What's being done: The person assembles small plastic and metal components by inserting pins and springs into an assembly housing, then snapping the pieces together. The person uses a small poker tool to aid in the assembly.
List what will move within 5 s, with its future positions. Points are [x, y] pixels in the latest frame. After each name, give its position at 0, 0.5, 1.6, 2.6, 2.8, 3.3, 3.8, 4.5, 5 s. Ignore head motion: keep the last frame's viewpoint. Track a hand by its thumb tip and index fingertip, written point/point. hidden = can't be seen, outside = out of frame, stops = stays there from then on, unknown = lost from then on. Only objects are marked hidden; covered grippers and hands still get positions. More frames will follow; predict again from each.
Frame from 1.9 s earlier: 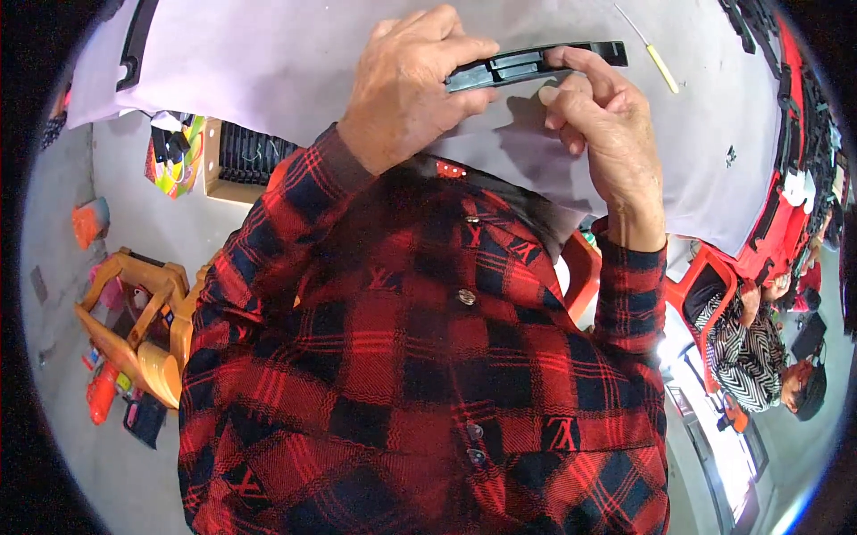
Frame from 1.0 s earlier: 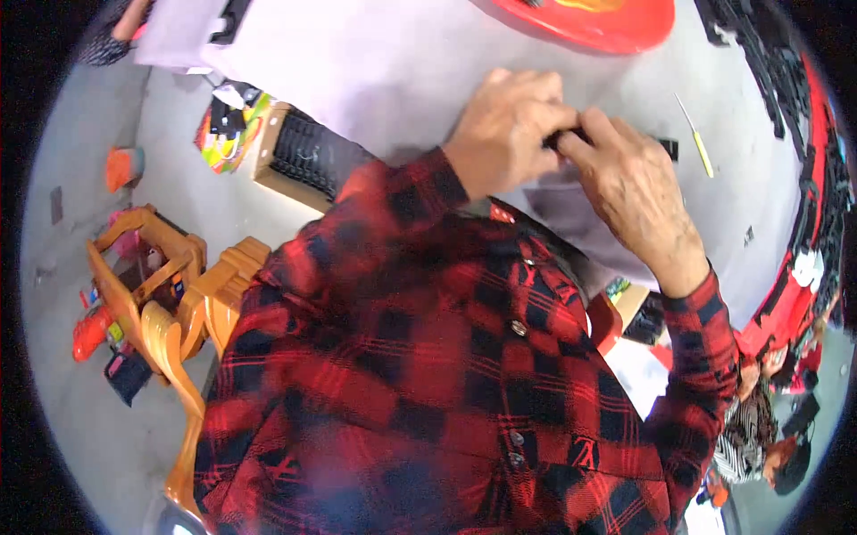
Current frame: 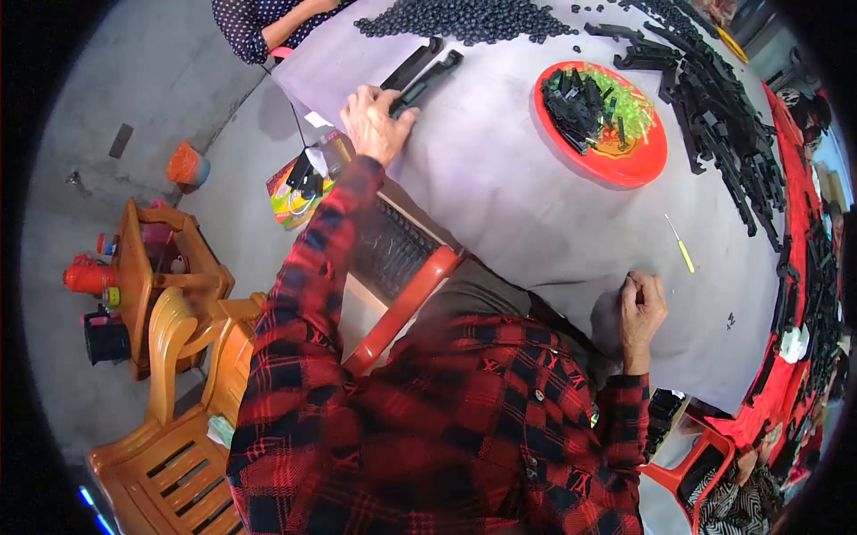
left hand: [415, 115]/[399, 98] [414, 100]/[398, 86] [575, 330]/[577, 318] [576, 280]/[567, 299] [575, 280]/[565, 298] [579, 285]/[573, 302] [574, 287]/[569, 300] [576, 296]/[570, 307] [594, 282]/[592, 291]
right hand: [630, 282]/[632, 278] [625, 275]/[630, 275] [537, 324]/[532, 305] [520, 283]/[522, 287] [522, 288]/[525, 294] [531, 291]/[525, 282] [528, 296]/[524, 286] [529, 297]/[524, 291] [554, 294]/[546, 291]

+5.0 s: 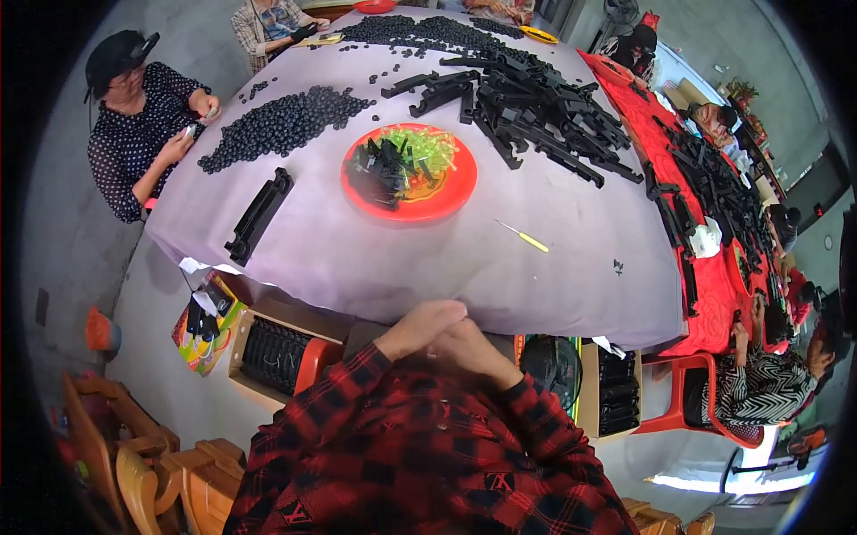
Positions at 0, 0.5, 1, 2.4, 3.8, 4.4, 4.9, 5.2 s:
left hand: [458, 311]/[464, 320] [454, 310]/[458, 303] [456, 310]/[458, 306] [454, 306]/[455, 308] [459, 319]/[462, 303] [458, 329]/[465, 309] stops
right hand: [431, 340]/[424, 341] [455, 309]/[447, 311] [457, 310]/[447, 315] [457, 312]/[445, 315] [453, 316]/[457, 331] [452, 315]/[451, 337] [451, 312]/[454, 332] [453, 313]/[447, 333]

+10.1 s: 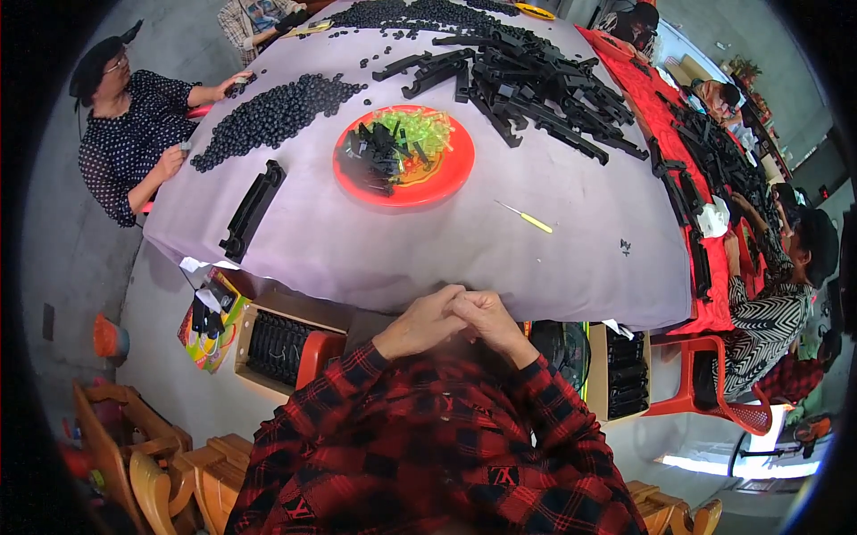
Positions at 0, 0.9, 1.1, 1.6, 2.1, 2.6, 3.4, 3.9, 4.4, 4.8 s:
long black plastic housing: [495, 120] [495, 120] [495, 120] [495, 120] [495, 120] [495, 120] [490, 119] [518, 138] [453, 236] [438, 244]
left hand: [465, 319]/[467, 304] [457, 324]/[464, 299] [452, 323]/[458, 292] [446, 321]/[454, 306] [447, 294]/[443, 277] [436, 243]/[431, 231] [433, 250]/[428, 245] [429, 242]/[426, 245] [402, 227]/[406, 213] [397, 249]/[387, 234]
right hand: [455, 297]/[445, 317] [445, 306]/[448, 323] [439, 307]/[441, 318] [434, 315]/[432, 319] [476, 285]/[469, 291] [536, 173]/[533, 179] [496, 151]/[507, 154] [545, 177]/[542, 184] [494, 269]/[491, 256] [490, 263]/[484, 242]

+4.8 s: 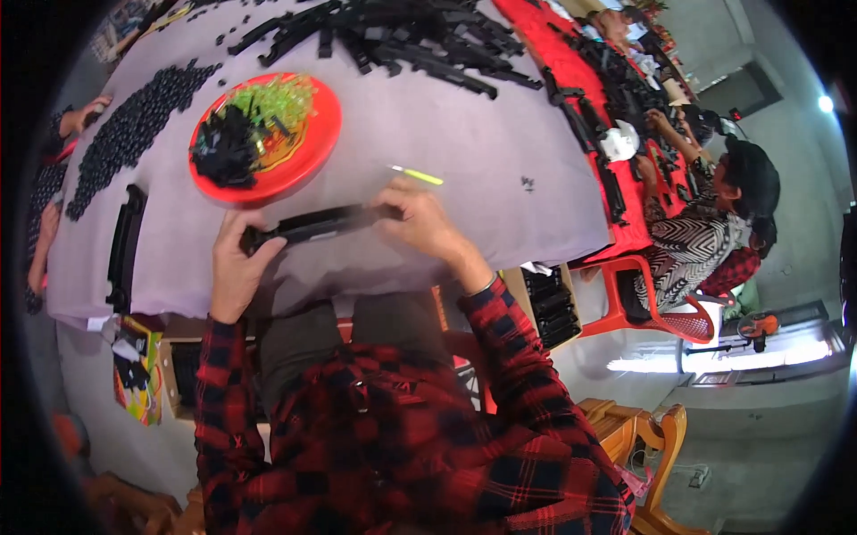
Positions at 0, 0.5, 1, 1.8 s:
left hand: [277, 240]/[263, 226] [288, 243]/[282, 214] [294, 248]/[289, 218] [293, 238]/[284, 209]
right hand: [383, 228]/[371, 206] [388, 220]/[385, 195] [389, 229]/[383, 206] [385, 236]/[387, 215]

